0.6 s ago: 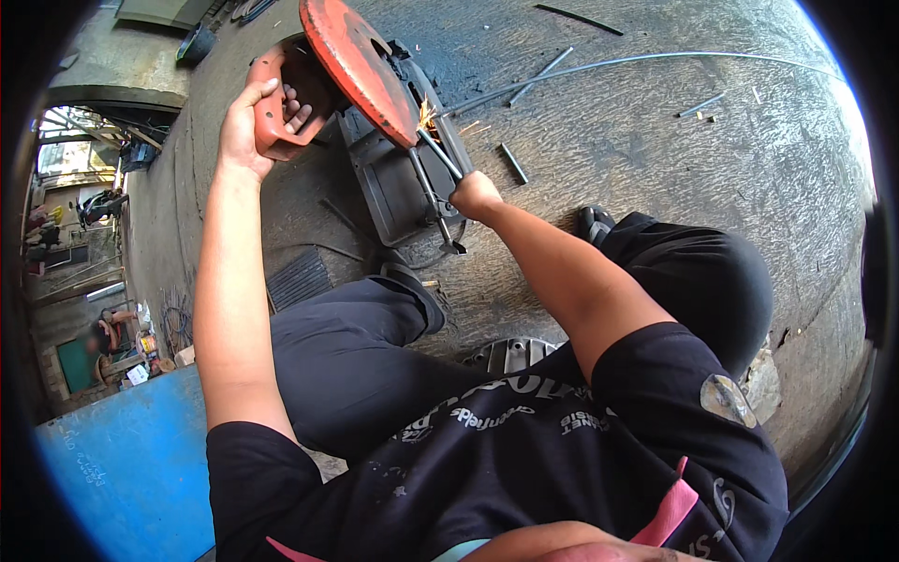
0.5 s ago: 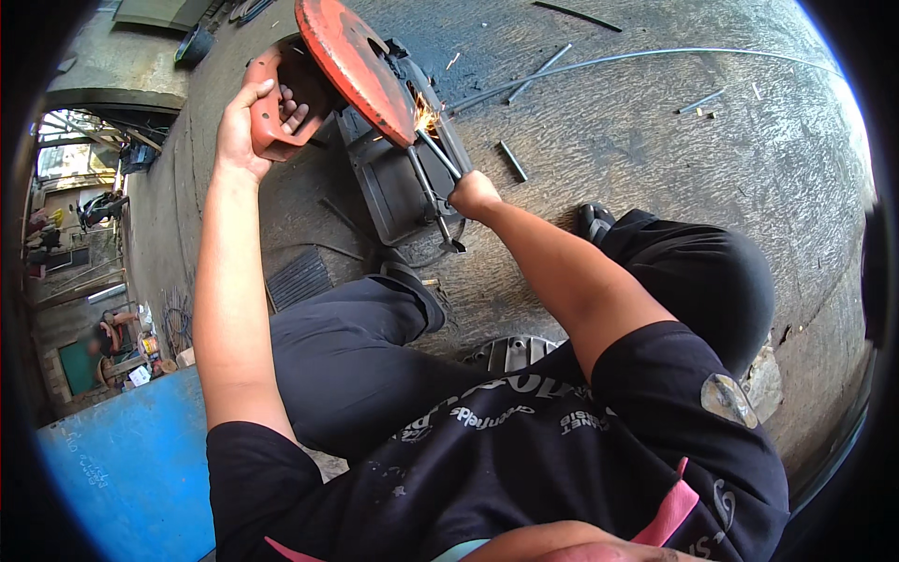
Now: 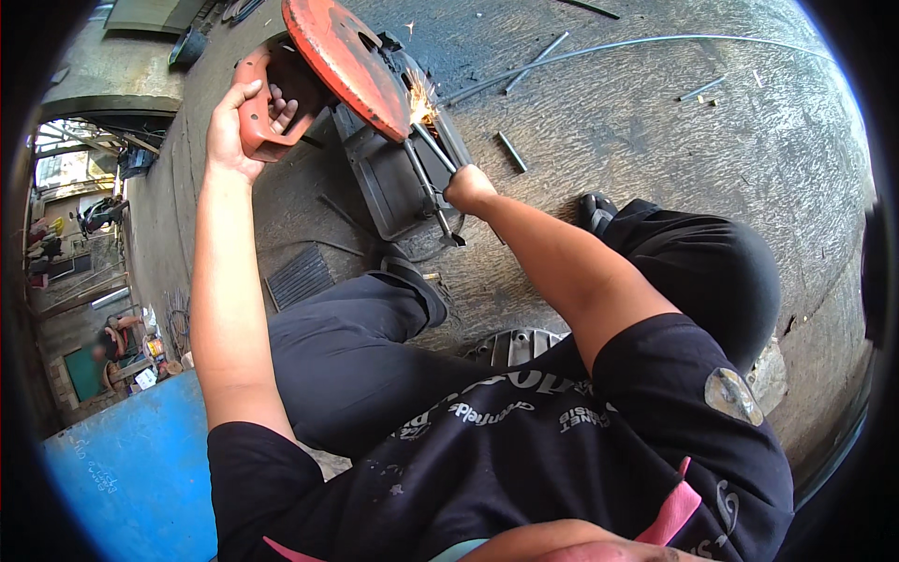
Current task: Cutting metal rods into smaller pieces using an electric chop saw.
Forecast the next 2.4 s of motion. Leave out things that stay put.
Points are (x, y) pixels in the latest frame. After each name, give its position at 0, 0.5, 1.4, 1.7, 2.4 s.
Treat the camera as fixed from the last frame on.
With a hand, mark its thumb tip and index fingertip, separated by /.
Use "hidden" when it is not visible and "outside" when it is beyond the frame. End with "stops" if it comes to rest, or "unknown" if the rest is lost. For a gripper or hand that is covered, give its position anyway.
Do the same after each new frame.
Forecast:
short metal rod: (447, 162) (466, 159) (446, 156) stops
right hand: (453, 190)/(456, 192) (466, 149)/(462, 181) (449, 154)/(463, 181) stops

